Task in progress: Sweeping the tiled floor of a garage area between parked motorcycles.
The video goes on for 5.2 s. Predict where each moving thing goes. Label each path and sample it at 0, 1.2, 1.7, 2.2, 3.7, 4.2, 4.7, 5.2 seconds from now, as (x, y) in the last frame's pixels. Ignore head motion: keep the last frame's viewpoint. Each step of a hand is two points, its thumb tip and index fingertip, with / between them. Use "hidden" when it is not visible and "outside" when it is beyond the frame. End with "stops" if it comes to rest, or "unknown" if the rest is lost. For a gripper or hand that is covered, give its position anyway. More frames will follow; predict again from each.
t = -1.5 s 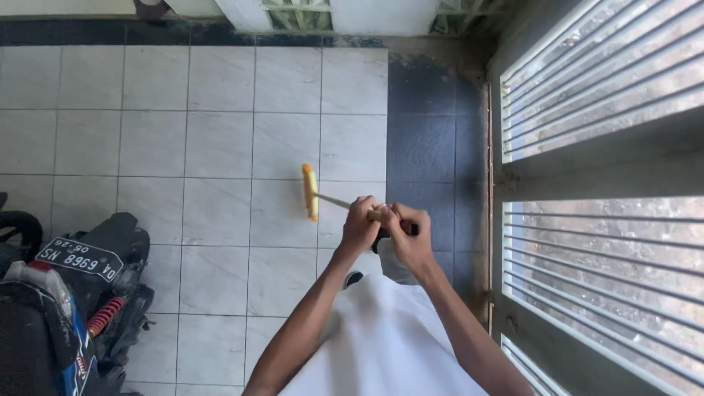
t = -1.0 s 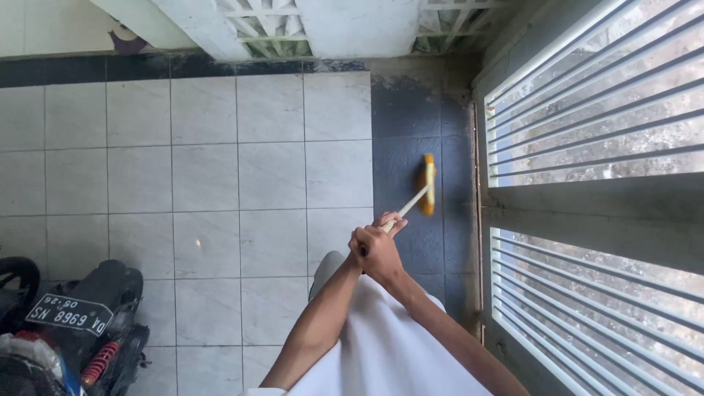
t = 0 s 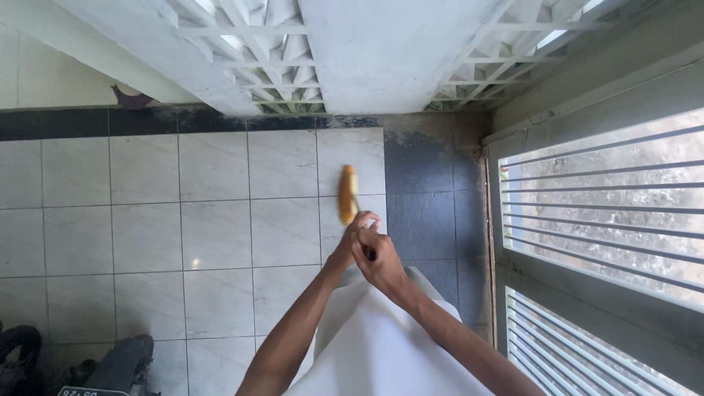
long-handled broom with orange bristles: (355, 205) (339, 105) (482, 108) (433, 77) (282, 116) outside outside outside
left hand: (379, 224)/(377, 220) (374, 132)/(370, 131) (470, 148)/(466, 149) (463, 116)/(455, 116) (155, 244)/(164, 248) (202, 258)/(214, 259) (106, 239)/(123, 239) (69, 227)/(89, 232)
right hand: (353, 240)/(364, 248) (378, 111)/(375, 128) (459, 78)/(465, 97) (468, 75)/(477, 100) (210, 37)/(231, 49) outside outside outside

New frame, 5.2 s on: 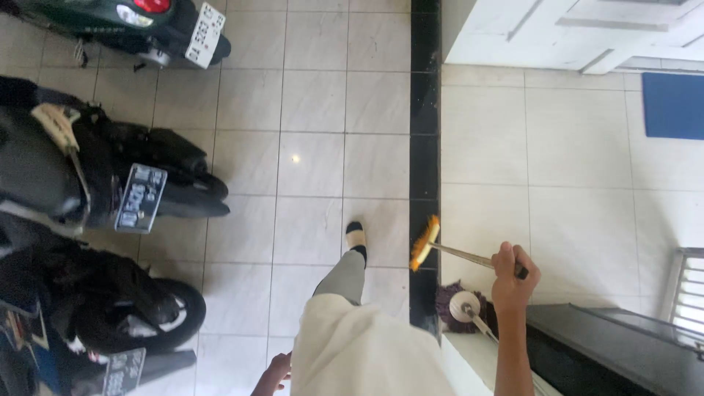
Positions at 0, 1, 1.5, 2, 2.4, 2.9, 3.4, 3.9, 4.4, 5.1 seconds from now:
long-handled broom with orange bristles: (464, 255) outside outside outside outside outside outside outside outside outside
left hand: (299, 351)/(294, 358) (335, 84)/(332, 94) outside outside outside outside outside outside outside outside
right hand: (508, 244)/(509, 272) outside outside outside outside outside outside outside outside outside

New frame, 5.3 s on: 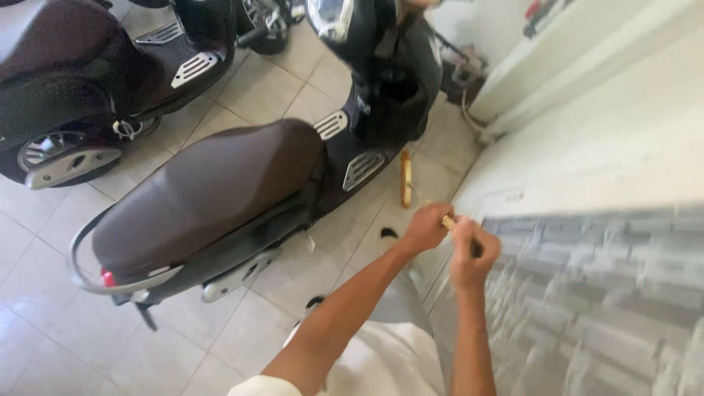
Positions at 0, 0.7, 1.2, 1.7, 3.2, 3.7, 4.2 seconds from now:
long-handled broom with orange bristles: (422, 197) (368, 210) (306, 298) (243, 359) outside outside outside
left hand: (452, 222)/(449, 219) (402, 219)/(399, 220) (351, 282)/(349, 281) (300, 297)/(301, 300) outside outside outside
right hand: (466, 219)/(457, 237) (411, 200)/(420, 214) (336, 289)/(350, 296) (254, 366)/(272, 363) outside outside outside

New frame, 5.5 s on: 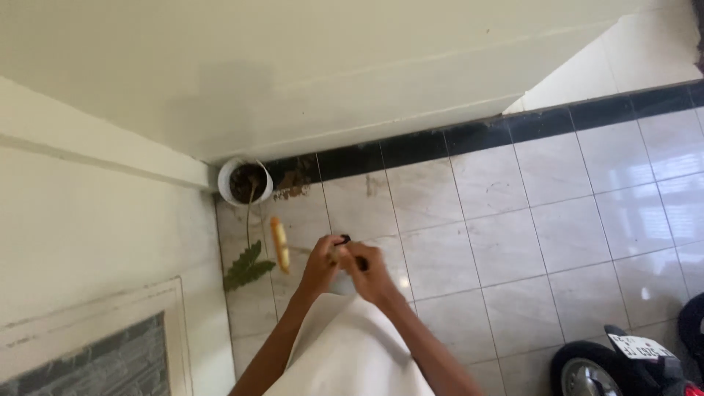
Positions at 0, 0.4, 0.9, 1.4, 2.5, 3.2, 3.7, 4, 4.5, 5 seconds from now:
long-handled broom with orange bristles: (308, 251) (302, 219) (430, 170) (415, 130) outside (559, 203) (434, 219) (439, 225) (613, 225) (555, 252)
left hand: (342, 254)/(341, 240) (342, 228)/(343, 225) (404, 200)/(413, 184) (444, 156)/(434, 156) (657, 203)/(642, 196) (520, 185)/(524, 197) (605, 101)/(596, 97) (616, 111)/(603, 110) (664, 105)/(647, 104) (700, 143)/(680, 139)
right hand: (344, 252)/(344, 261) (334, 220)/(330, 228) (361, 185)/(369, 198) (465, 124)/(452, 132) outside (561, 193)/(534, 205) (411, 211)/(409, 206) (423, 214)/(423, 209) (597, 223)/(584, 227) (542, 253)/(532, 248)

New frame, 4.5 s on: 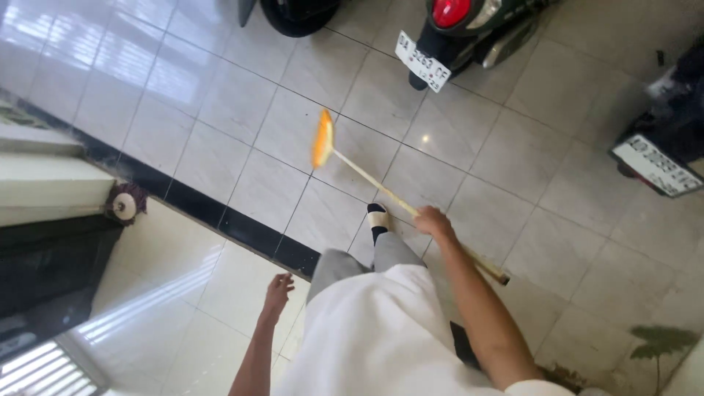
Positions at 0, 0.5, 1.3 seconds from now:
long-handled broom with orange bristles: (396, 199) (489, 234) (313, 141)
left hand: (289, 274)/(292, 277) (286, 222)/(289, 228) (188, 191)/(196, 200)
right hand: (415, 217)/(419, 214) (522, 260)/(525, 269) (324, 153)/(329, 156)

